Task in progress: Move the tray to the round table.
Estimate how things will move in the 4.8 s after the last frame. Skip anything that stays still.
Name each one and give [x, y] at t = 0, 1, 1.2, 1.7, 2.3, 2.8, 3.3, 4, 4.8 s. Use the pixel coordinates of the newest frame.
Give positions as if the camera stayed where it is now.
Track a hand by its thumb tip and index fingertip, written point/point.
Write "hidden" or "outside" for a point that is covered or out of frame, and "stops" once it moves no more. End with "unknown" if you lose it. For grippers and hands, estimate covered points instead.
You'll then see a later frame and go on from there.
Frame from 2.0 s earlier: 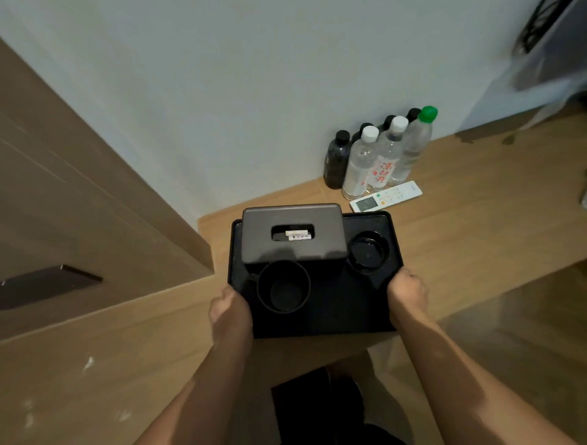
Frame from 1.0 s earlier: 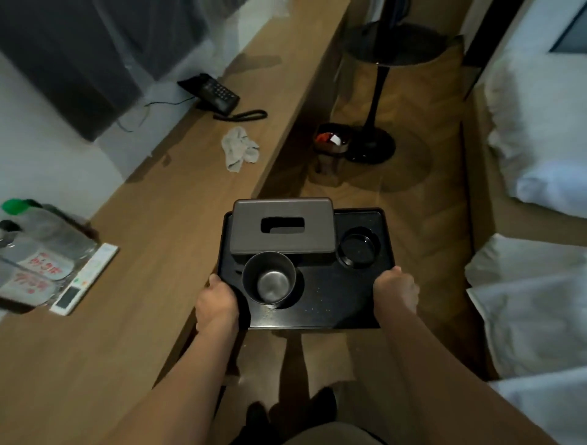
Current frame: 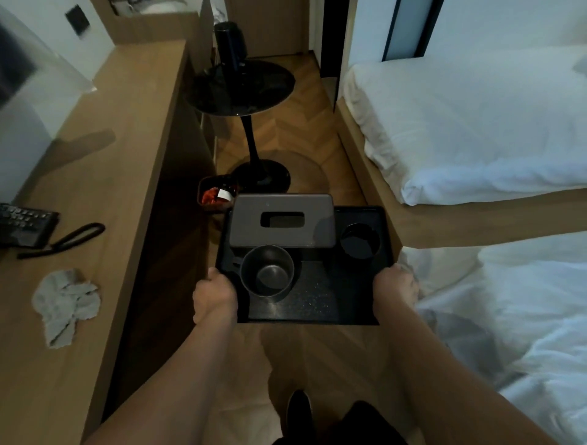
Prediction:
black tray with tissue box, cup and ashtray: [305, 264] [297, 120] [283, 101] [271, 79] [250, 63] [228, 77] [219, 77] [221, 74] [221, 72]
left hand: [208, 269]/[210, 285] [233, 135]/[234, 152] [224, 116]/[229, 132] [221, 96]/[224, 112] [207, 82]/[210, 97] [191, 95]/[193, 105] [183, 97]/[184, 105] [186, 94]/[189, 99] [187, 96]/[185, 96]
right hand: [396, 272]/[398, 276] [356, 121]/[358, 133] [339, 103]/[342, 116] [319, 81]/[320, 94] [291, 66]/[292, 79] [266, 85]/[265, 97] [257, 86]/[259, 94] [257, 86]/[260, 90] [258, 86]/[258, 88]

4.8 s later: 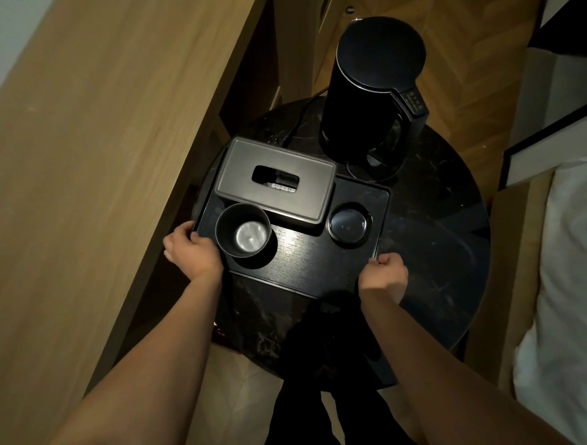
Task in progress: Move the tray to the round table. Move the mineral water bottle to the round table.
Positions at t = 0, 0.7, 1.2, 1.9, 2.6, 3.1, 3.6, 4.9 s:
black tray with tissue box, cup and ashtray: [293, 229] [291, 229] [292, 230] [297, 262] hidden hidden hidden hidden
left hand: [192, 234]/[192, 223] [187, 257]/[191, 253] [188, 256]/[195, 252] [144, 367]/[116, 359] outside unknown
right hand: [379, 262]/[378, 261] [378, 259]/[375, 259] [378, 258]/[376, 259] [266, 324]/[262, 284] outside outside unknown

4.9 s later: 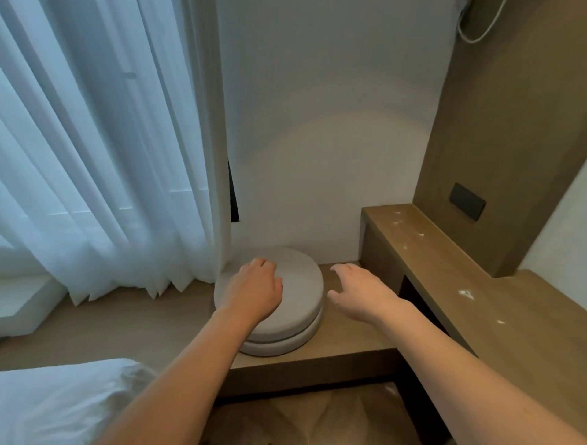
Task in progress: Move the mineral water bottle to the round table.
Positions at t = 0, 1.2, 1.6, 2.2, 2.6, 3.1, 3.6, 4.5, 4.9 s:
left hand: [277, 272]/[273, 266] [333, 185]/[333, 187] [404, 201]/[408, 203] [504, 253]/[506, 259] [540, 277]/[543, 281] outside outside outside outside
right hand: [330, 288]/[331, 262] [354, 195]/[364, 191] [419, 223]/[437, 222] [526, 298]/[553, 305] [565, 324]/outside outside outside outside outside

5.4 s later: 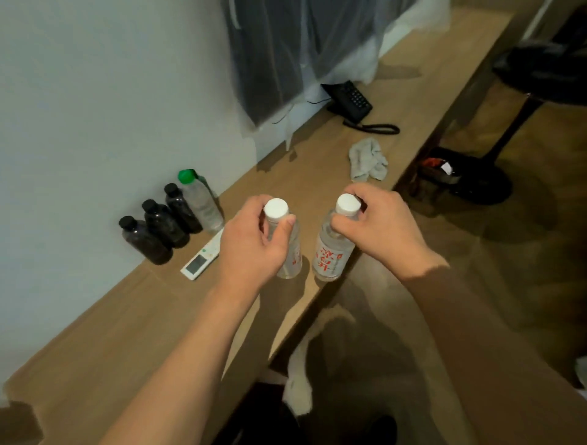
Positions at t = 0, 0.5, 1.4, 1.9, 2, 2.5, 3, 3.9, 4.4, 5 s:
white-capped mineral water bottle: [285, 242] [515, 254] outside outside outside outside outside outside outside outside
white-capped mineral water bottle: [335, 240] [574, 274] outside outside outside outside outside outside outside outside
left hand: [292, 215]/[279, 205] [543, 229]/[525, 213] outside outside outside outside outside outside outside outside
right hand: [333, 217]/[339, 205] [586, 250]/outside outside outside outside outside outside outside outside outside

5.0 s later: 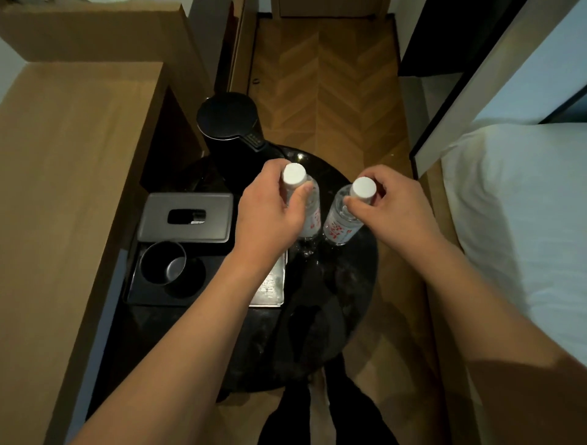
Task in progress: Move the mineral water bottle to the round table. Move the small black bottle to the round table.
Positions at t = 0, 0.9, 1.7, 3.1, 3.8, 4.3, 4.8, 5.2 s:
white-capped mineral water bottle: [305, 206] [309, 152] [282, 180] hidden hidden hidden hidden hidden
white-capped mineral water bottle: [347, 214] [336, 154] [316, 178] hidden hidden hidden hidden hidden
left hand: [309, 184]/[295, 171] [312, 150]/[298, 137] [112, 261]/[88, 247] unknown
right hand: [343, 200]/[352, 182] [329, 149]/[336, 134] [178, 241]/[157, 204] unknown

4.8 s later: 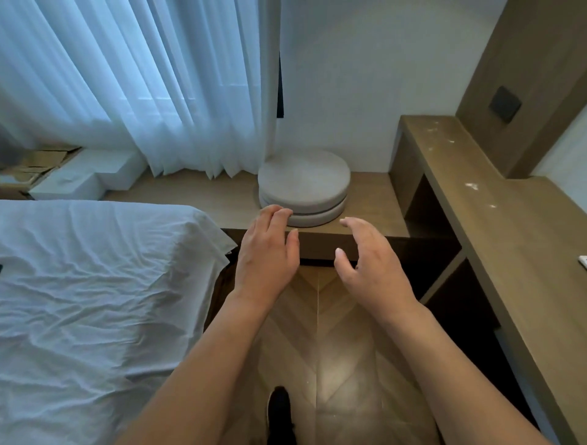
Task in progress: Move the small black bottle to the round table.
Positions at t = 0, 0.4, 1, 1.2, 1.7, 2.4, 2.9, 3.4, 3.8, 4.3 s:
left hand: [291, 232]/[287, 214] [277, 152]/[274, 140] [294, 108]/[293, 102] [307, 90]/[307, 85] [378, 84]/[381, 81] [470, 125]/[484, 123] [531, 126]/[546, 124] outside outside outside
right hand: [335, 252]/[340, 219] [302, 163]/[308, 142] [316, 112]/[321, 100] [329, 95]/[334, 84] [392, 91]/[403, 84] [464, 137]/[490, 133] [574, 159]/outside outside outside outside

